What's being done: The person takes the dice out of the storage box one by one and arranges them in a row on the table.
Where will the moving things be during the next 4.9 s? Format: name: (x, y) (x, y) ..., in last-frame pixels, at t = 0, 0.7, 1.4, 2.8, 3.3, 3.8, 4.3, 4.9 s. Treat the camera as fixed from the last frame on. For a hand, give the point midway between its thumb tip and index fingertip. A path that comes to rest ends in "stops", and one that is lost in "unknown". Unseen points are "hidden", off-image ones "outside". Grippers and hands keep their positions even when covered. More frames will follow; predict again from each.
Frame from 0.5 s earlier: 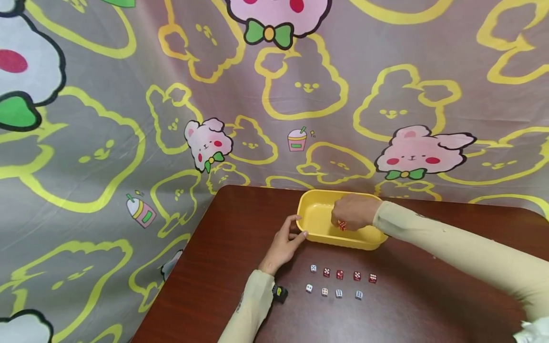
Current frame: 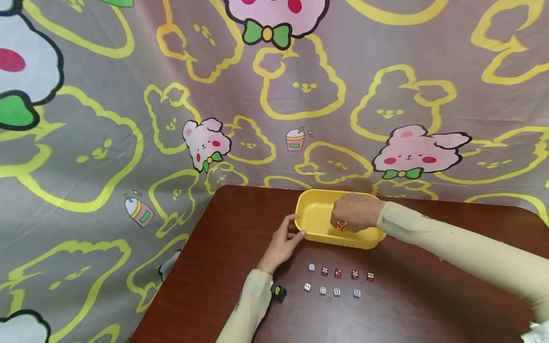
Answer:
red die with white pips: (341, 226) (344, 230) (349, 236) (363, 257) (368, 267) (371, 278) (373, 286) (372, 291)
right hand: (340, 230) (343, 234) (347, 240) (364, 261) (369, 270) (374, 281) (375, 289) (377, 293)

